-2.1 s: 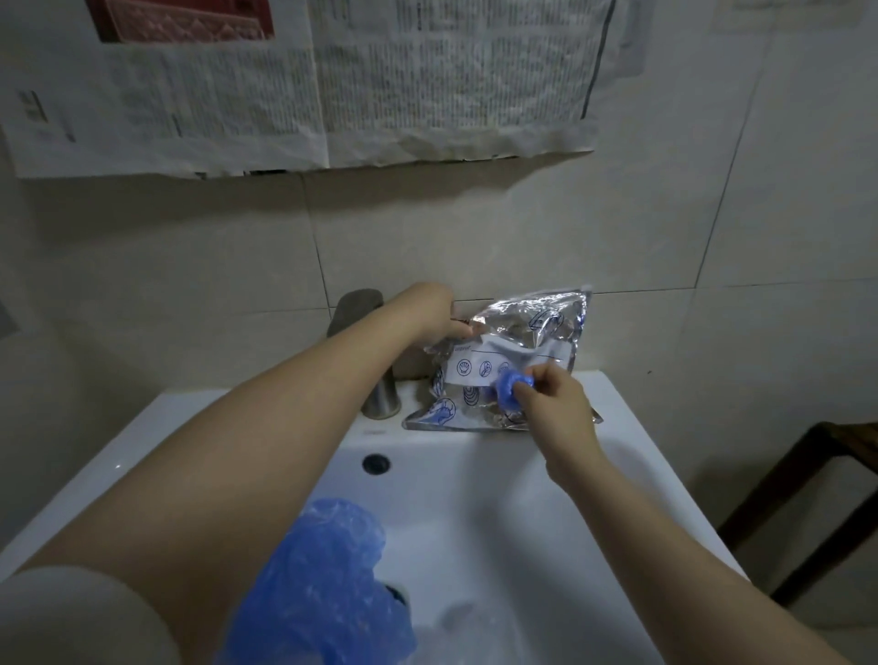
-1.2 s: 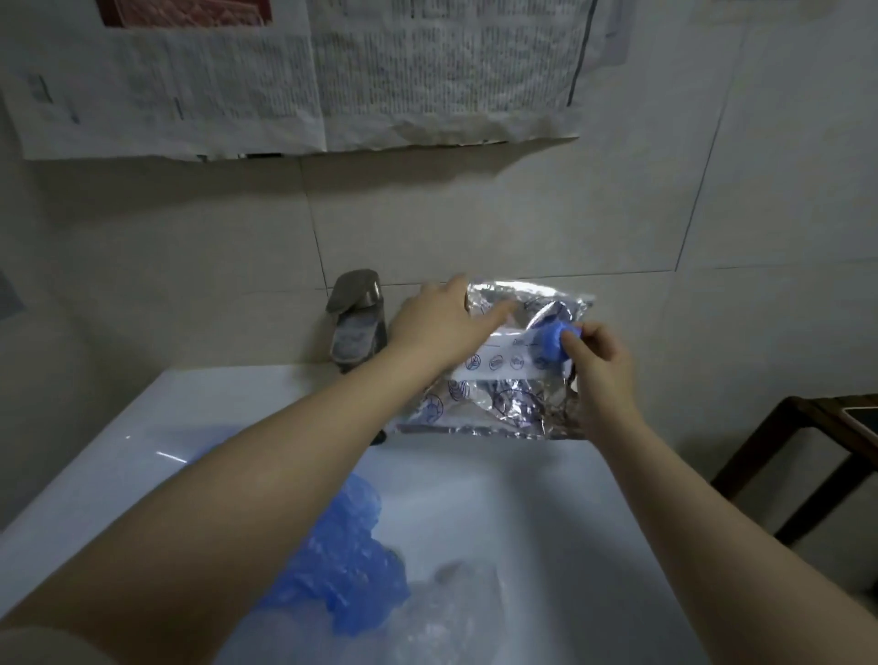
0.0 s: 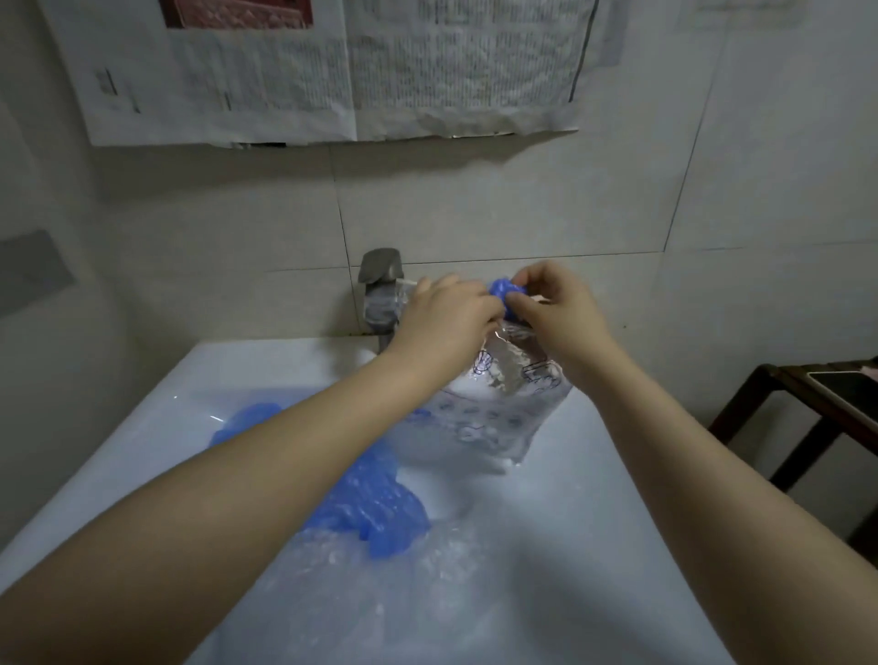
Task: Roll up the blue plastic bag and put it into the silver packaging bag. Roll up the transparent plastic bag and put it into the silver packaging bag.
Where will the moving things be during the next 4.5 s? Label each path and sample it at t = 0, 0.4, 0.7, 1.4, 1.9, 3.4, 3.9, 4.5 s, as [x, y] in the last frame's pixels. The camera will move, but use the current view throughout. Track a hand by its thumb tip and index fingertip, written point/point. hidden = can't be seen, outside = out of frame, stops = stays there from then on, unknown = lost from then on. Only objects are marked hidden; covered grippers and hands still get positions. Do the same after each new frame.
silver foil packaging bag: [477, 381] [498, 375] [495, 315] [504, 293] [488, 297] stops
small rolled blue plastic bag: [506, 296] [526, 305] [541, 311] hidden hidden hidden hidden hidden
transparent plastic bag: [442, 569] [442, 569] [442, 569] [442, 569] [481, 501] [394, 452] [384, 427] [379, 461]
left hand: [503, 308]/[501, 304] [514, 283]/[516, 278] [496, 250]/[494, 250] [480, 250]/[473, 200] [457, 378]/[458, 362] [348, 417]/[350, 425] [310, 402]/[319, 394] [328, 383]/[350, 393]
right hand: [509, 298]/[513, 288] [519, 309]/[518, 326] [508, 278]/[515, 270] [484, 439]/[483, 433] [465, 445]/[470, 437] [455, 425]/[458, 413] [455, 414]/[439, 398] [461, 411]/[447, 417]

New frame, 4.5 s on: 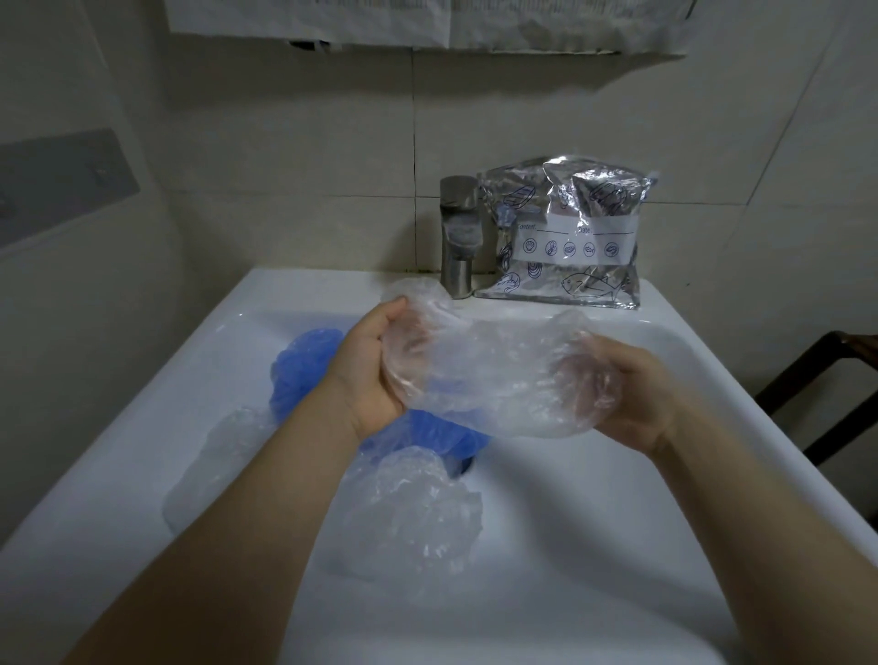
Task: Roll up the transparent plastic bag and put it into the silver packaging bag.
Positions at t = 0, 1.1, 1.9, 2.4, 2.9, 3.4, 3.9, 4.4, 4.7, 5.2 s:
transparent plastic bag: [497, 367] [573, 273] [493, 304] [507, 289] [495, 278] [502, 295] [506, 370] [507, 389] [501, 371] [503, 372]
left hand: [415, 302]/[443, 310] [429, 310]/[457, 330] [455, 325]/[481, 330] [443, 324]/[463, 337] [447, 326]/[465, 318] [457, 339]/[466, 341] [433, 336]/[457, 337] [463, 348]/[434, 367] [450, 366]/[459, 333] [443, 357]/[457, 331]
right hand: [571, 330]/[547, 339] [579, 298]/[580, 274] [514, 349]/[510, 355] [522, 353]/[514, 355] [545, 328]/[531, 318] [543, 347]/[534, 331] [622, 356]/[576, 353] [544, 370]/[561, 353] [544, 376]/[540, 352] [554, 352]/[558, 347]

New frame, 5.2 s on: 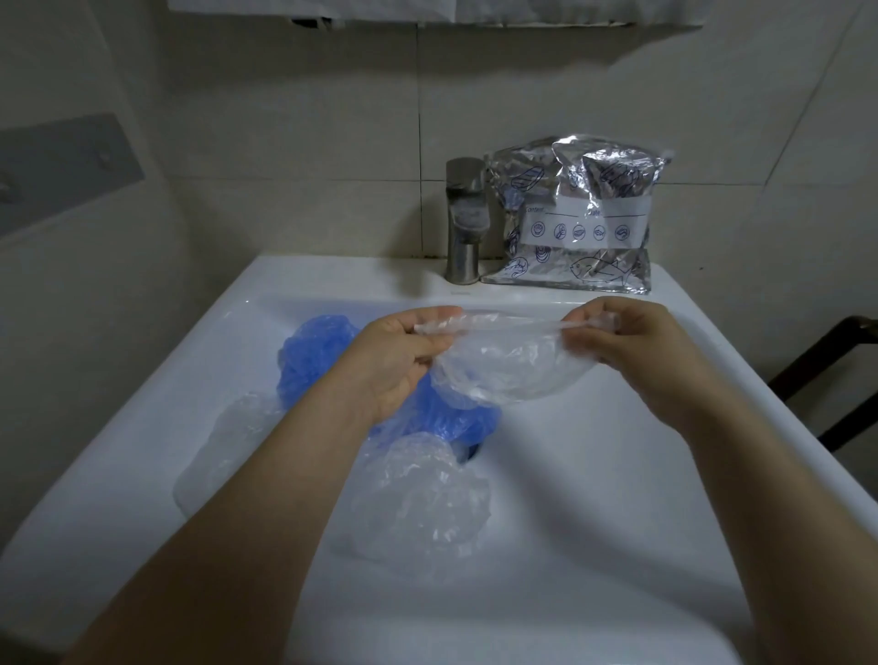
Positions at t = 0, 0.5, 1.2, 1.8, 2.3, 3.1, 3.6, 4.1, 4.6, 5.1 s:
transparent plastic bag: [510, 357] [522, 350] [513, 335] [528, 349] [530, 372] [517, 358] [519, 361] [520, 351] [516, 346] [522, 339]
left hand: [450, 343]/[463, 316] [450, 311]/[468, 295] [468, 340]/[474, 302] [440, 322]/[454, 311] [495, 353]/[509, 364] [486, 327]/[445, 343] [483, 348]/[471, 329] [467, 322]/[495, 303] [474, 341]/[477, 323] [464, 322]/[479, 312]
right hand: [562, 337]/[567, 332] [587, 317]/[589, 304] [563, 323]/[557, 301] [589, 325]/[581, 317] [572, 326]/[580, 315] [548, 329]/[583, 335] [565, 332]/[572, 335] [539, 368]/[566, 332] [563, 337]/[567, 343] [584, 324]/[581, 314]

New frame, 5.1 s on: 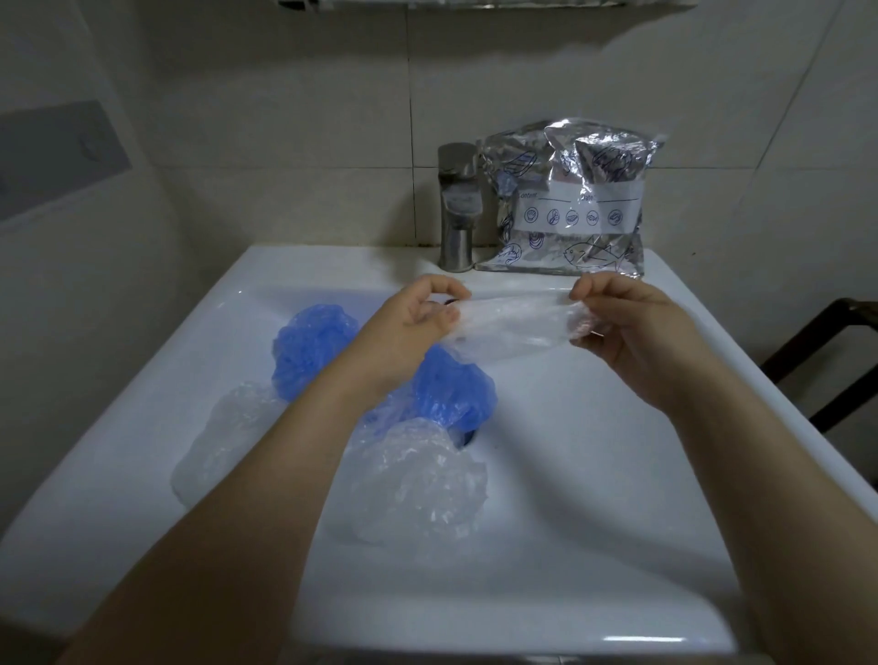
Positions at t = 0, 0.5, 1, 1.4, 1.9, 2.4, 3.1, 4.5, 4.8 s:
transparent plastic bag: [516, 324] [504, 329] [510, 335] [512, 336] [505, 339] [499, 332] [483, 318] [472, 308] [473, 310]
left hand: [458, 308]/[473, 297] [479, 333]/[449, 332] [476, 333]/[481, 319] [475, 331]/[482, 320] [473, 330]/[490, 331] [482, 349]/[488, 323] [472, 301]/[471, 311] [480, 335]/[494, 328] [494, 336]/[498, 338]
right hand: [577, 308]/[574, 297] [534, 331]/[554, 319] [538, 327]/[542, 333] [550, 333]/[553, 321] [528, 327]/[532, 321] [513, 339]/[526, 324] [497, 338]/[501, 349] [489, 348]/[517, 348] [483, 354]/[513, 355]

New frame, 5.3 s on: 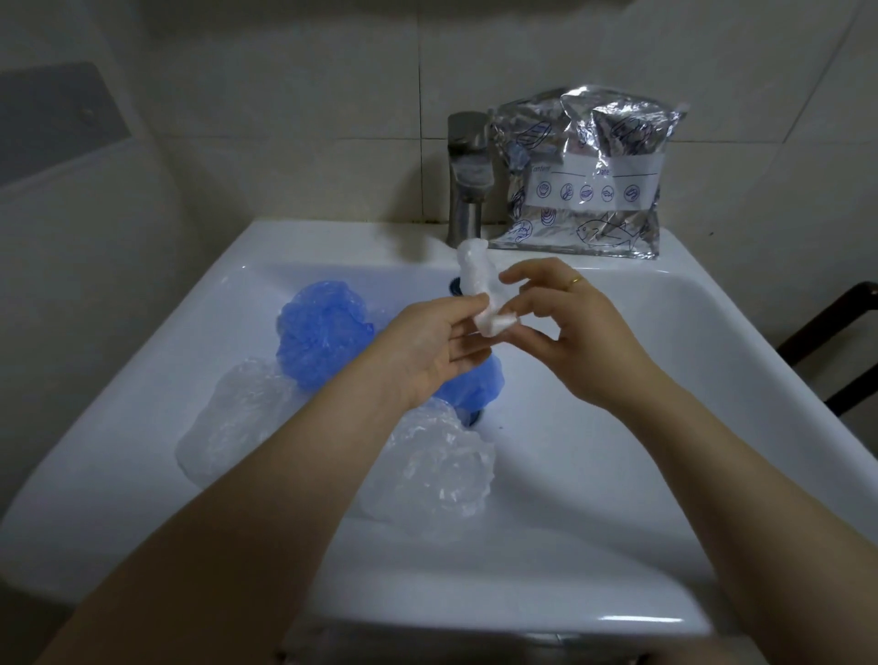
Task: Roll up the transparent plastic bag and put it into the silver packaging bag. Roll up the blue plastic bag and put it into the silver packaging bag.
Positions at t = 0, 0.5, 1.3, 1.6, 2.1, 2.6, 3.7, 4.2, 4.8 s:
transparent plastic bag: [484, 292] [509, 305] [500, 314] [518, 317] [521, 313] [524, 306] [600, 67] hidden hidden
blue plastic bag: [469, 384] [469, 384] [469, 384] [469, 384] [469, 384] [469, 384] [469, 384] [469, 384] [451, 367]
left hand: [488, 301]/[499, 306] [506, 298]/[522, 312] [496, 293]/[504, 294] [510, 321]/[520, 311] [523, 304]/[516, 310] [510, 289]/[521, 296] [569, 130]/[571, 107] [585, 100]/[577, 116] [545, 154]/[558, 159]
right hand: [494, 326]/[495, 318] [501, 316]/[523, 309] [494, 326]/[496, 325] [511, 294]/[516, 309] [518, 295]/[498, 326] [522, 314]/[527, 304] [606, 64]/[604, 55] [607, 26]/[599, 60] [458, 363]/[472, 339]

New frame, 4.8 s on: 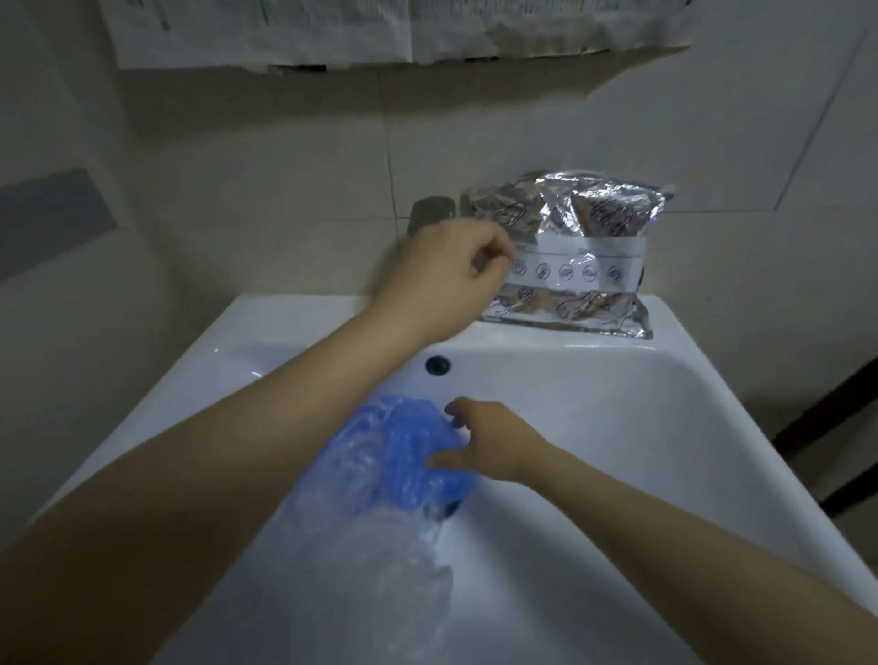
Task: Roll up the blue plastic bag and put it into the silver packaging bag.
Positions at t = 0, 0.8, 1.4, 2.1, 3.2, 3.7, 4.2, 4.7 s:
blue plastic bag: [425, 452] [489, 421] [473, 413] [449, 436] [472, 424] [441, 416] [451, 424] [483, 386]
left hand: [498, 252]/[513, 255] [475, 405]/[469, 385] [400, 385]/[403, 407] [444, 405]/[450, 380] [475, 445]/[433, 319] [416, 384]/[397, 396] [381, 391]/[373, 403] [379, 362]/[374, 379]
right hand: [429, 452]/[449, 420] [491, 382]/[466, 393] [519, 393]/[521, 337] [468, 428]/[473, 413] [513, 395]/[521, 399] [495, 381]/[504, 360] [508, 407]/[493, 400] [607, 378]/[577, 349]

